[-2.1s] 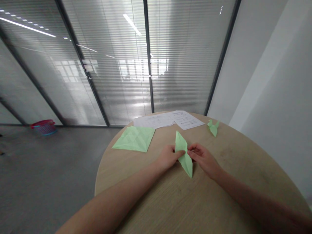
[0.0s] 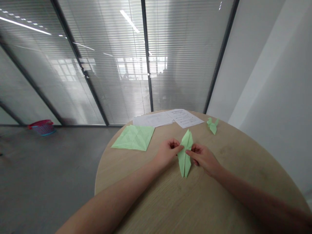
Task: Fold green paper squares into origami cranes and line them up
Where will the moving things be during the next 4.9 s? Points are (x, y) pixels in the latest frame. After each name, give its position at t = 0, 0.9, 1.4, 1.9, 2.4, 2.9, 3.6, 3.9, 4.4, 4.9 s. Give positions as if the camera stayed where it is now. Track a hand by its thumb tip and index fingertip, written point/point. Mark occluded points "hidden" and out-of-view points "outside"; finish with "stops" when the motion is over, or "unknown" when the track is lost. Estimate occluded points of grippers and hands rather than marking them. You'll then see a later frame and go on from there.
partly folded green paper crane: (185, 153) (187, 153) (185, 152) (183, 152) (184, 157) (183, 161) (183, 166) (185, 152) stops
left hand: (186, 146)/(179, 149) (189, 151)/(186, 150) (183, 148)/(182, 153) (182, 145)/(180, 155) (184, 146)/(182, 151) (183, 142)/(180, 148) (180, 139)/(178, 145) (182, 141)/(180, 147) (185, 148)/(180, 152) (187, 148)/(182, 152)
right hand: (185, 151)/(191, 155) (185, 150)/(189, 152) (185, 149)/(189, 154) (185, 150)/(187, 154) (183, 153)/(189, 157) (182, 157)/(187, 160) (182, 162)/(186, 165) (186, 148)/(187, 154) (186, 149)/(189, 149) (187, 149)/(190, 146)

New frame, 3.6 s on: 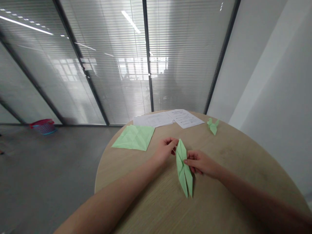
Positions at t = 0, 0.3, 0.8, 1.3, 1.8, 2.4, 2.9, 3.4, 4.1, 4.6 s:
partly folded green paper crane: (183, 166) (185, 152) (185, 151) (187, 150) (186, 151) (187, 153) (187, 152) (185, 152) (184, 152) (191, 147)
left hand: (180, 139)/(178, 145) (182, 141)/(180, 147) (185, 148)/(180, 152) (187, 147)/(182, 152) (184, 148)/(180, 152) (188, 149)/(184, 153) (188, 148)/(185, 151) (186, 149)/(183, 149) (185, 151)/(184, 151) (189, 153)/(192, 154)
right hand: (182, 162)/(186, 165) (186, 148)/(187, 153) (186, 149)/(189, 149) (187, 149)/(190, 145) (186, 149)/(190, 153) (185, 150)/(187, 155) (186, 149)/(186, 153) (184, 152)/(183, 152) (189, 148)/(184, 154) (187, 153)/(186, 153)

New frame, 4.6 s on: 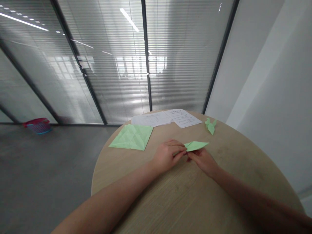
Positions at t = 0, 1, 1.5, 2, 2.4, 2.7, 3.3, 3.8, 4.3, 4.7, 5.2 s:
partly folded green paper crane: (189, 147) (184, 150) (183, 152) (183, 149) (183, 149) (184, 150) (183, 151) (183, 152) (184, 156) (184, 157) (183, 158)
left hand: (187, 153)/(190, 154) (182, 148)/(181, 152) (183, 147)/(180, 151) (182, 148)/(182, 147) (180, 147)/(183, 146) (182, 148)/(184, 149) (183, 147)/(178, 148) stops
right hand: (185, 153)/(184, 153) (183, 149)/(184, 153) (182, 150)/(184, 151) (184, 149)/(186, 149) (186, 150)/(183, 146) (186, 147)/(184, 148) (184, 149)/(185, 148) (184, 149)/(187, 154) (185, 147)/(186, 153) (185, 149)/(185, 154) (184, 150)/(184, 156)

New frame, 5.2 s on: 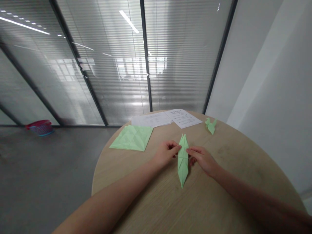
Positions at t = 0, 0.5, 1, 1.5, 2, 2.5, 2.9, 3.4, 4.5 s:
partly folded green paper crane: (183, 159) (184, 153) (178, 148) (180, 153) (182, 150) (184, 142) (185, 141) (184, 142) (182, 145)
left hand: (182, 146)/(179, 150) (180, 150)/(183, 151) (179, 143)/(178, 142) (180, 145)/(181, 148) (183, 149)/(184, 147) (182, 150)/(185, 149) (182, 149)/(181, 146) (183, 147)/(179, 139) (183, 144)/(179, 149)
right hand: (185, 150)/(185, 157) (185, 149)/(183, 150) (184, 153)/(179, 144) (185, 150)/(183, 144) (186, 151)/(183, 144) (185, 151)/(183, 147) (184, 150)/(186, 148) (184, 149)/(185, 138) (182, 152)/(181, 157)

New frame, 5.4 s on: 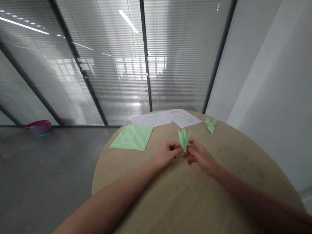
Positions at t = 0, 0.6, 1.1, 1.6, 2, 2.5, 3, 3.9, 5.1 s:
left hand: (185, 150)/(183, 151) (181, 151)/(183, 151) (182, 151)/(182, 152) (181, 148)/(178, 144) (180, 149)/(178, 142) (178, 148)/(179, 142) (180, 147)/(179, 141) (181, 145)/(184, 148) (181, 146)/(175, 146)
right hand: (185, 146)/(184, 144) (185, 149)/(183, 149) (182, 152)/(182, 149) (184, 150)/(185, 146) (184, 148)/(189, 147) (184, 150)/(188, 149) (186, 149)/(188, 147) (187, 149)/(185, 149) (183, 151)/(186, 154)

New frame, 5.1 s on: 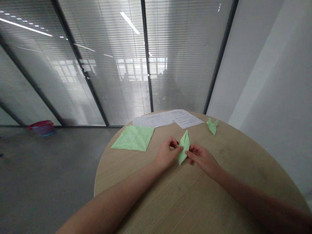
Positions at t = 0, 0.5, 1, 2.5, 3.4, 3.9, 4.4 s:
left hand: (182, 147)/(176, 147) (186, 145)/(185, 148) (183, 145)/(180, 142) (184, 147)/(179, 143) (186, 150)/(183, 153) (185, 148)/(182, 153) (182, 146)/(178, 149)
right hand: (184, 152)/(187, 154) (186, 150)/(188, 150) (187, 148)/(191, 149) (189, 149)/(187, 150) (183, 152)/(184, 154) (184, 151)/(185, 154) (187, 149)/(183, 151)

